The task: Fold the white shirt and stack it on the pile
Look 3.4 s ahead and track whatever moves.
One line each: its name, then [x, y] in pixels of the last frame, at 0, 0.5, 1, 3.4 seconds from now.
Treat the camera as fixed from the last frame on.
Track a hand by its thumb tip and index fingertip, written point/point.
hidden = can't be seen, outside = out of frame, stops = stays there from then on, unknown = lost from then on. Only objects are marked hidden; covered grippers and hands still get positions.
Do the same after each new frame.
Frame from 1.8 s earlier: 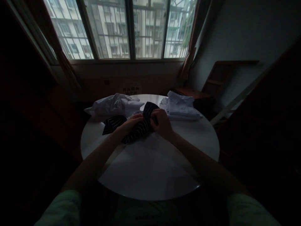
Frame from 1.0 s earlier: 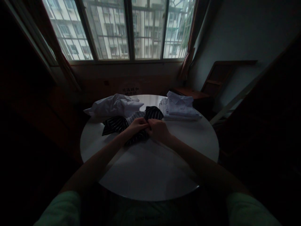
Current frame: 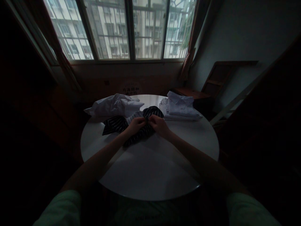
dark striped shirt: [135, 126] [135, 125] [142, 121] [150, 130]
left hand: [147, 123]/[147, 125] [149, 123]/[154, 123] [122, 107]/[124, 110] [94, 112]/[94, 110]
right hand: [150, 122]/[149, 122] [157, 115]/[158, 116] [175, 104]/[174, 105] [205, 98]/[200, 101]

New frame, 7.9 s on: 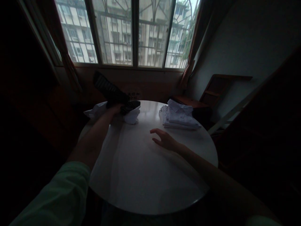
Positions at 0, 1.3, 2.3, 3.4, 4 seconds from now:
dark striped shirt: [115, 95] [122, 103] stops
white collared shirt: [180, 112] [177, 105] [149, 136] stops
left hand: [125, 102]/[125, 98] [135, 121]/[137, 122] [148, 131]/[152, 126] [146, 131]/[147, 133] [149, 136]/[149, 136]
right hand: [154, 139]/[150, 133] [183, 112]/[182, 110] [154, 128]/[154, 129] [155, 127]/[154, 126] [148, 133]/[150, 135]

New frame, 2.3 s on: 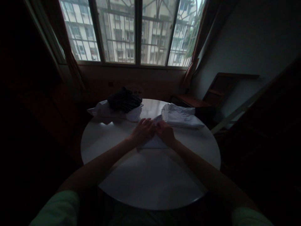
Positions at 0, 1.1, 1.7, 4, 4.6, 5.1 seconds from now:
left hand: [151, 130]/[154, 125] [149, 129]/[150, 131] [151, 135]/[152, 134] [143, 123]/[143, 126] [152, 133]/[156, 131] [153, 134]/[151, 135]
right hand: [157, 126]/[156, 127] [158, 125]/[157, 124] [150, 131]/[153, 134] [158, 126]/[161, 129] [164, 121]/[165, 126] [153, 129]/[155, 131]

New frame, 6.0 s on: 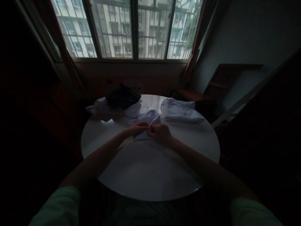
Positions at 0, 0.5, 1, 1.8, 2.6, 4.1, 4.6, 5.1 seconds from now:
white collared shirt: [148, 125] [148, 125] [148, 125] [153, 117] [152, 136] stops
left hand: [150, 129]/[149, 129] [150, 130]/[150, 131] [149, 131]/[150, 132] [133, 106]/[133, 106] [149, 126]/[153, 120] [146, 127]/[149, 127] stops
right hand: [149, 130]/[151, 132] [149, 132]/[151, 136] [151, 129]/[157, 133] [178, 111]/[181, 119] [164, 113]/[164, 120] [149, 132]/[149, 129] [150, 129]/[151, 128] [150, 128]/[150, 129]

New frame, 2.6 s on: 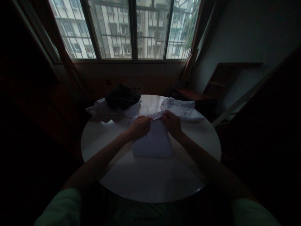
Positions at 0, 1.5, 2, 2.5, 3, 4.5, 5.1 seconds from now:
left hand: [149, 126]/[153, 121] [146, 128]/[149, 127] [148, 127]/[148, 126] [148, 127]/[148, 127] [147, 128]/[150, 129] stops
right hand: [164, 114]/[164, 120] [150, 132]/[150, 129] [151, 129]/[151, 129] [150, 129]/[150, 129] [149, 129]/[147, 127] [150, 126]/[152, 129] [151, 126]/[151, 128]

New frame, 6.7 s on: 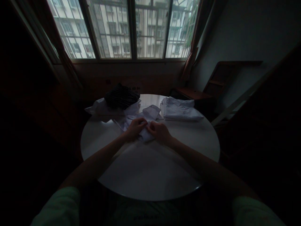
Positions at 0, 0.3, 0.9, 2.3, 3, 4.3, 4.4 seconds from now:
white collared shirt: [143, 123] [144, 123] [144, 123] [143, 124] [150, 125] [146, 146] [146, 146]
left hand: [147, 124]/[147, 125] [149, 126]/[149, 127] [148, 125]/[149, 127] [150, 126]/[152, 127] [125, 96]/[127, 97] [139, 130]/[144, 127] [141, 132]/[147, 128]
right hand: [147, 128]/[150, 131] [150, 127]/[150, 129] [150, 127]/[152, 130] [153, 125]/[156, 128] [177, 99]/[177, 106] [140, 136]/[146, 137] [139, 137]/[146, 138]

